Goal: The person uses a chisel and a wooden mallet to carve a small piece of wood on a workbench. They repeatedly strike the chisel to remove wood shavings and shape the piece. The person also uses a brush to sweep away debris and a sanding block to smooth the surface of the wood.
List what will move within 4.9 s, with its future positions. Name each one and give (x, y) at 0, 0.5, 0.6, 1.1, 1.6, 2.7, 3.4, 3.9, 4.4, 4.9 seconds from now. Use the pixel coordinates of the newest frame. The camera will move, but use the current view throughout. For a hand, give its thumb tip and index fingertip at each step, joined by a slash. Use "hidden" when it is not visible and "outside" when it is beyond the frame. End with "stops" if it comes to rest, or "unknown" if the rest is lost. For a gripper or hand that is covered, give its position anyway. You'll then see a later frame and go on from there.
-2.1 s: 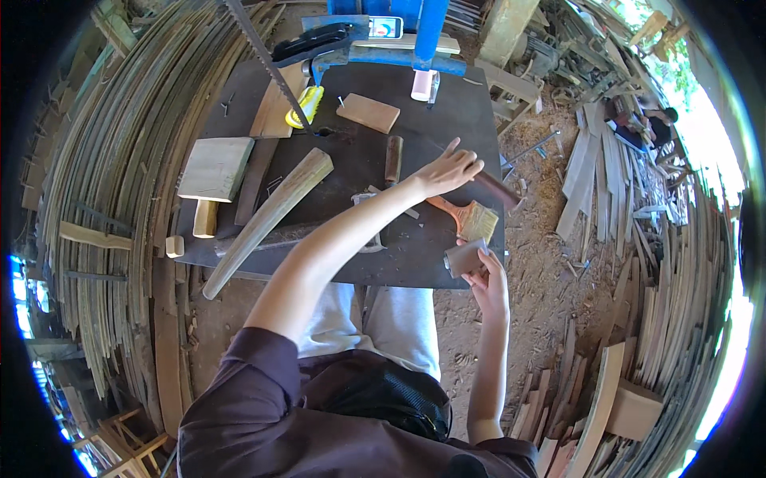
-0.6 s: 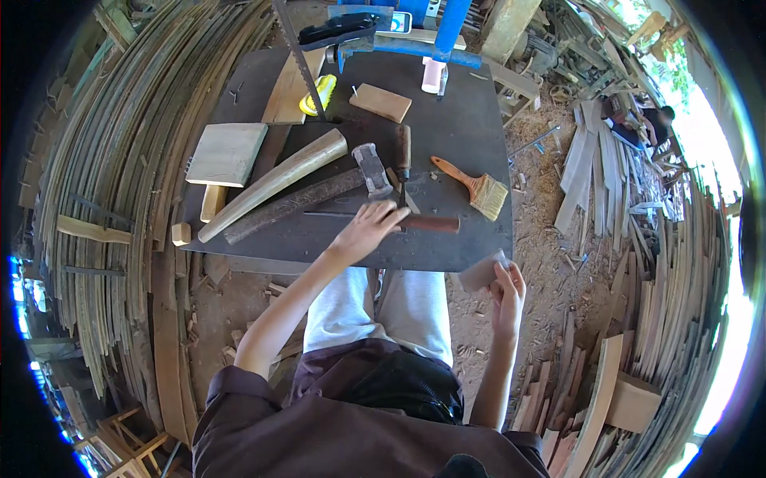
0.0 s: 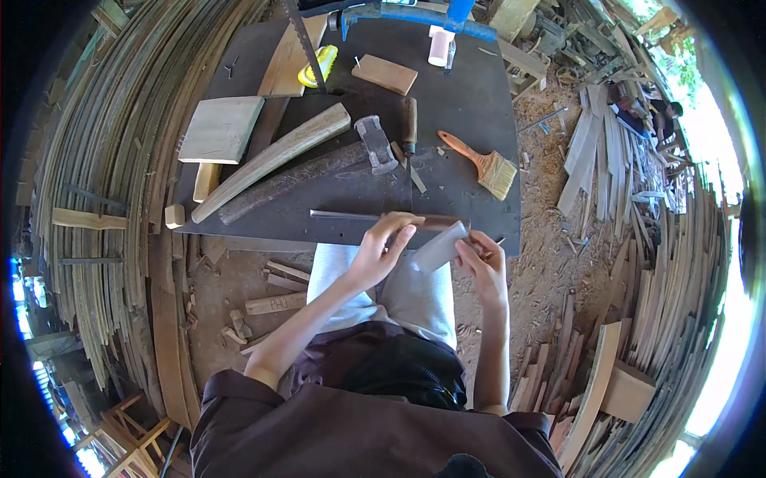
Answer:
long chisel with reddish wooden handle: (385, 217) (385, 217) (385, 217) (385, 217) (389, 208) (361, 226) (364, 225) (357, 225) (361, 222) (380, 222)
sandpaper sheet: (439, 247) (424, 259) (424, 259) (440, 217) (436, 217) (434, 211) stops
left hand: (416, 235)/(422, 218) (413, 248)/(425, 258) (415, 250)/(426, 258) (438, 210)/(444, 185) (427, 240)/(431, 210) (431, 235)/(430, 204) (430, 229)/(428, 207) stops
right hand: (459, 242)/(457, 239) (440, 252)/(449, 228) (439, 255)/(449, 230) (449, 234)/(456, 231) (452, 239)/(462, 235) (444, 232)/(447, 214) (444, 227)/(445, 206) (447, 235)/(446, 213) (446, 225)/(445, 206) (443, 229)/(444, 212)

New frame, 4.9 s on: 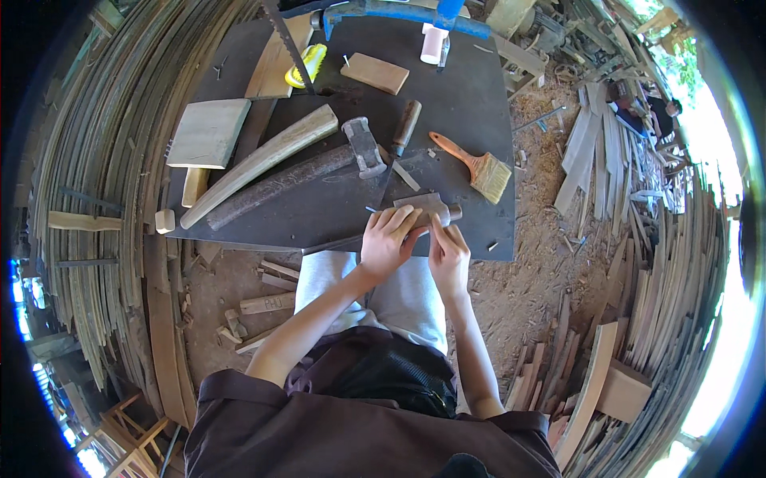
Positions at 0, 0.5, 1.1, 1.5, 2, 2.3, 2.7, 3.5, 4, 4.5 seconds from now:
right hand: (433, 234)/(434, 216) (432, 226)/(436, 206) (439, 233)/(437, 200) (439, 230)/(436, 199) (440, 247)/(439, 216) (438, 236)/(436, 209) (438, 230)/(437, 206) (440, 243)/(440, 216) (440, 243)/(439, 215) (435, 225)/(435, 200)

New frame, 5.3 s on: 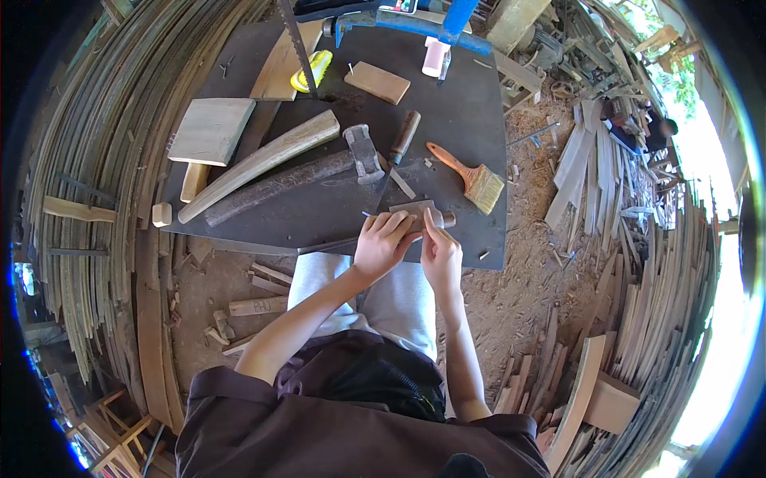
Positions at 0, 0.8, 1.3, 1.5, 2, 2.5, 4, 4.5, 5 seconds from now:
right hand: (428, 235)/(429, 208) (431, 251)/(432, 222) (432, 251)/(435, 225) (428, 256)/(431, 228) (426, 250)/(430, 219) (428, 248)/(430, 218) (429, 240)/(427, 209) stops

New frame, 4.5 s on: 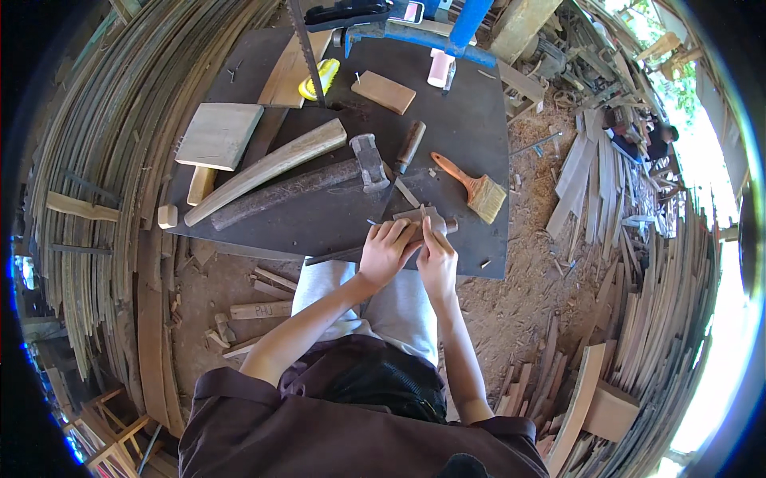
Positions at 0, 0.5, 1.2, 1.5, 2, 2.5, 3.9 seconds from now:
right hand: (427, 247)/(428, 218) (427, 247)/(429, 218) (426, 254)/(429, 226) (426, 261)/(429, 235) (425, 253)/(429, 226) (423, 242)/(428, 214) (427, 270)/(426, 239)

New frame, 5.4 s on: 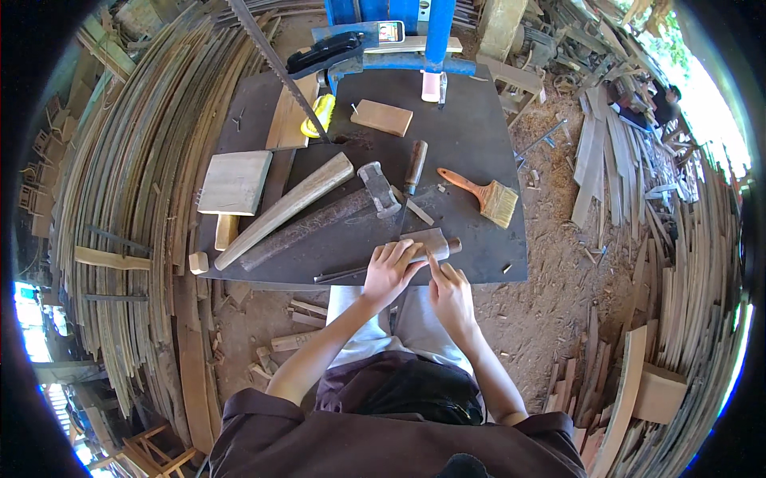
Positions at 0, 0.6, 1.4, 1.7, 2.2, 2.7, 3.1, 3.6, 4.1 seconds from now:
right hand: (435, 283)/(433, 257) (438, 269)/(431, 245) (446, 274)/(434, 251) (447, 260)/(439, 244) (439, 268)/(442, 253) (429, 271)/(431, 255) (436, 266)/(439, 249) (438, 262)/(442, 247) (439, 260)/(443, 246)

